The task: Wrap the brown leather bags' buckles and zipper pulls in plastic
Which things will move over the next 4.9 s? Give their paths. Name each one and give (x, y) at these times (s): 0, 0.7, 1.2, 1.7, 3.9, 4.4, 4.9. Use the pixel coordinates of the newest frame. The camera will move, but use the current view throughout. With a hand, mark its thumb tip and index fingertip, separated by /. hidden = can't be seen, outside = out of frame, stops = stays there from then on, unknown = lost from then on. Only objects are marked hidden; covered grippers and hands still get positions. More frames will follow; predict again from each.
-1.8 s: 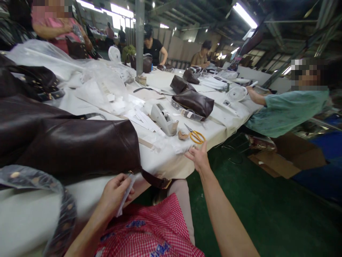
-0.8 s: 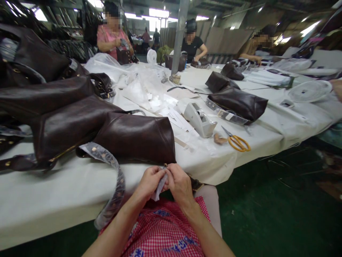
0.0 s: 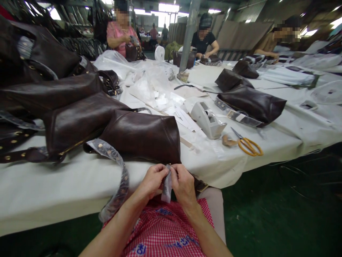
right hand: (173, 168)/(170, 172) (173, 168)/(171, 174) (177, 168)/(178, 169) (172, 168)/(170, 171) unknown

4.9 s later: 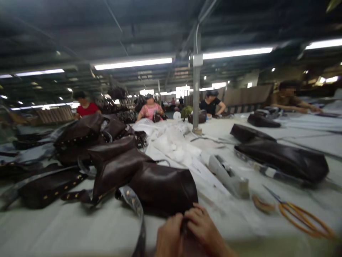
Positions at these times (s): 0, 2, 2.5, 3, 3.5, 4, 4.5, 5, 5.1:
right hand: (186, 219)/(183, 225) (240, 171)/(243, 168) (240, 190)/(240, 193) (191, 227)/(191, 236) (190, 226)/(191, 236) (191, 234)/(189, 239) (189, 232)/(188, 235) (190, 233)/(193, 234) (192, 233)/(192, 234)

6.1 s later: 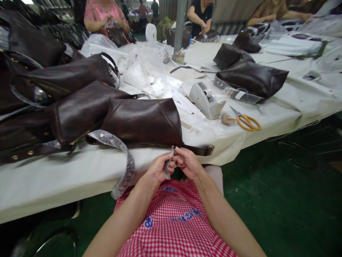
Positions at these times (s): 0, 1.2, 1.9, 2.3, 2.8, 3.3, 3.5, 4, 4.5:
brown leather bag with buckle strap: (144, 122) (142, 124) (143, 124) (142, 127) (140, 125) (141, 124) (141, 127) (139, 117) (137, 114)
narrow clear plastic zipper-pull sleeve: (168, 166) (168, 156) (165, 164) (173, 165) stops
left hand: (175, 153)/(173, 155) (172, 156)/(172, 152) (170, 151)/(169, 155) (150, 165)/(153, 163) (115, 173)/(114, 164) (193, 199)/(188, 176) (182, 193)/(179, 180) (164, 157)/(166, 156) (166, 139)/(165, 139)
right hand: (175, 147)/(176, 154) (177, 151)/(170, 148) (177, 160)/(170, 157) (189, 166)/(181, 162) (186, 163)/(188, 162) (181, 166)/(178, 164) (177, 172)/(175, 166) (166, 135)/(170, 134) (166, 122)/(172, 121)

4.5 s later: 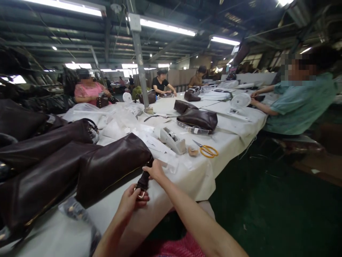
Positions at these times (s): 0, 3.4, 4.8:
left hand: (143, 187)/(143, 188) (133, 197)/(135, 192) (132, 236)/(140, 238)
right hand: (143, 169)/(149, 165) (151, 154)/(149, 155) unknown

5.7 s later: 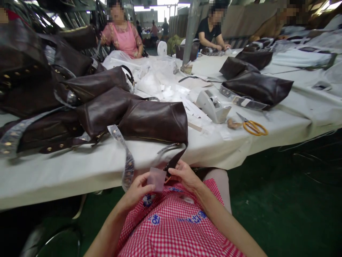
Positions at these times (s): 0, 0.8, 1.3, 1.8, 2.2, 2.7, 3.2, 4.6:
small clear plastic buckle pouch: (157, 179) (154, 184) (159, 180) (161, 182) (161, 181) (166, 183) (168, 181) (165, 179)
left hand: (156, 187)/(160, 179) (155, 179)/(154, 188) (161, 177)/(160, 182) (163, 174)/(165, 179) (161, 176)/(161, 181) (165, 182)/(161, 184) (166, 176)/(163, 179) (166, 173)/(168, 172)
right hand: (168, 170)/(169, 162) (178, 166)/(176, 162) (176, 170)/(173, 165) (174, 171)/(172, 165) (176, 168)/(174, 163) (178, 158)/(176, 156) (176, 159)/(175, 156) (171, 166)/(176, 156)

